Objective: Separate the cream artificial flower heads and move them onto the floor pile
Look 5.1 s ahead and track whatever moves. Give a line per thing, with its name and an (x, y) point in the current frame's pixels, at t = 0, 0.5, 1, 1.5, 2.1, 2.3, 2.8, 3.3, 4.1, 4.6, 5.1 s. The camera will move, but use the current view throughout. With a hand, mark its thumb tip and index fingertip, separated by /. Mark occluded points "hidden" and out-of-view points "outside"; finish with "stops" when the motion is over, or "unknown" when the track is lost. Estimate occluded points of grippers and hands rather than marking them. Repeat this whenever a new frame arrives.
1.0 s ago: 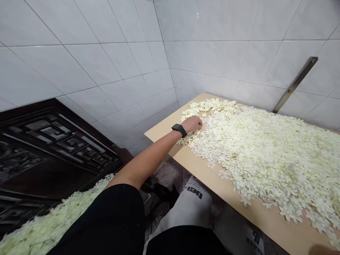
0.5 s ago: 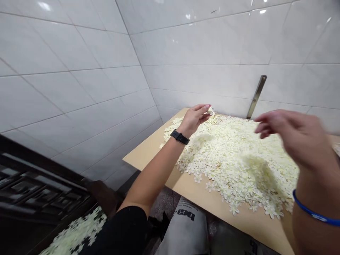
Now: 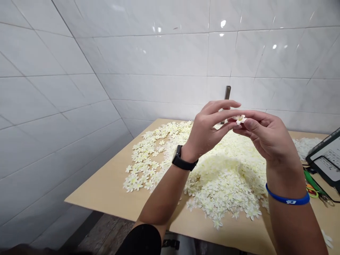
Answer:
cream artificial flower head stack: (241, 120) (233, 126) (238, 126) (231, 130) (240, 127) (241, 125) (231, 133) (231, 135) hidden hidden hidden
left hand: (239, 123)/(247, 117) (239, 132)/(249, 117) (235, 129)/(257, 120) (233, 134)/(242, 131) (234, 137)/(250, 122) (230, 133)/(255, 114) (227, 132)/(244, 120) (230, 132)/(242, 120) (229, 130)/(249, 117) (226, 127)/(235, 121) (218, 126)/(233, 119)
right hand: (243, 119)/(235, 116) (233, 117)/(234, 132) (239, 126)/(227, 141) (232, 126)/(230, 144) (236, 126)/(235, 150) (233, 127)/(231, 144) (234, 121)/(228, 144) (227, 126)/(225, 142) (228, 129)/(222, 130) (227, 121)/(218, 134) (221, 123)/(217, 130)

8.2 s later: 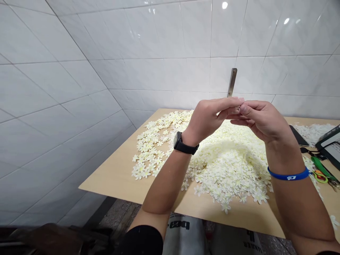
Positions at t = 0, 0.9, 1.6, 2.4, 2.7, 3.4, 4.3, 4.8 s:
cream artificial flower head stack: (240, 108) (235, 108) (231, 112) (237, 109) (236, 105) (236, 105) (223, 125) (223, 124)
left hand: (234, 110)/(247, 101) (236, 108)/(239, 107) (235, 109)/(228, 117) (245, 110)/(230, 120) (246, 103)/(228, 121) (240, 100)/(228, 120) (221, 125)/(223, 123) (221, 126)/(224, 123)
right hand: (238, 106)/(233, 111) (237, 104)/(230, 117) (232, 109)/(230, 122) (238, 108)/(248, 126) (242, 102)/(246, 122) (238, 102)/(244, 121) (224, 121)/(224, 129) (223, 124)/(224, 126)

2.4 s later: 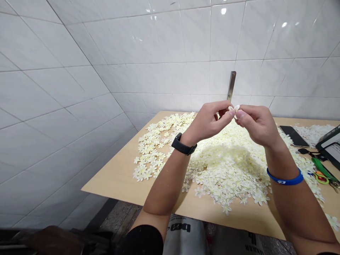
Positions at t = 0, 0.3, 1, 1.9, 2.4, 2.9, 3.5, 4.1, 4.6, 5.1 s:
cream artificial flower head stack: (235, 111) (234, 107) (234, 108) (223, 127) (223, 126) (222, 128) (222, 128) (223, 126) stops
left hand: (242, 112)/(229, 122) (242, 106)/(227, 123) (237, 102)/(227, 121) (221, 126)/(223, 125) (221, 127)/(224, 124) (220, 127)/(221, 128) (218, 126)/(219, 127) (221, 126)/(222, 121) (222, 126)/(223, 125) (220, 125)/(221, 126)
right hand: (235, 110)/(246, 127) (239, 104)/(244, 123) (235, 104)/(242, 122) (223, 123)/(224, 131) (223, 126)/(224, 127) (221, 128)/(223, 128) (221, 128)/(224, 129) (222, 126)/(226, 128) (223, 125)/(227, 128) unknown

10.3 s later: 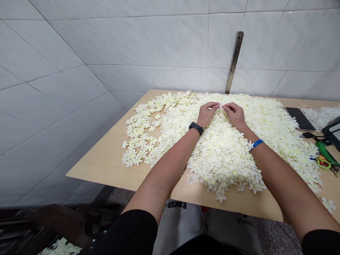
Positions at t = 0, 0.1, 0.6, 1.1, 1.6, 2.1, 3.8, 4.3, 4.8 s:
left hand: (219, 105)/(220, 106) (220, 106)/(221, 106) (220, 106)/(221, 107) (217, 104)/(218, 105) (221, 107)/(222, 108) (217, 104)/(218, 106) (183, 74)/(186, 77) (174, 107)/(172, 104) (167, 105)/(170, 106)

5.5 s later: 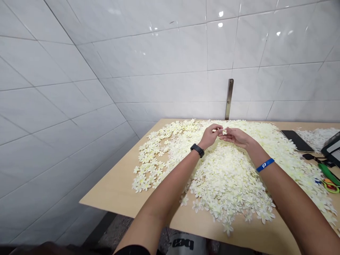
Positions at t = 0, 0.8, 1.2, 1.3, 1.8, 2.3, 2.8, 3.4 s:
cream artificial flower head stack: (224, 131) (224, 140) (224, 141) (224, 141) (225, 140) (224, 138) (224, 139) (222, 135)
left hand: (222, 130)/(222, 130) (225, 142)/(229, 137) (225, 144)/(228, 139) (225, 144)/(228, 141) (227, 142)/(228, 136) (224, 138)/(227, 138) (223, 138)/(227, 135) (221, 134)/(223, 133)
right hand: (223, 128)/(221, 133) (223, 138)/(220, 140) (222, 140)/(221, 141) (222, 141)/(222, 142) (224, 138)/(221, 138) (223, 138)/(220, 137) (224, 138)/(221, 138) (223, 134)/(219, 138)

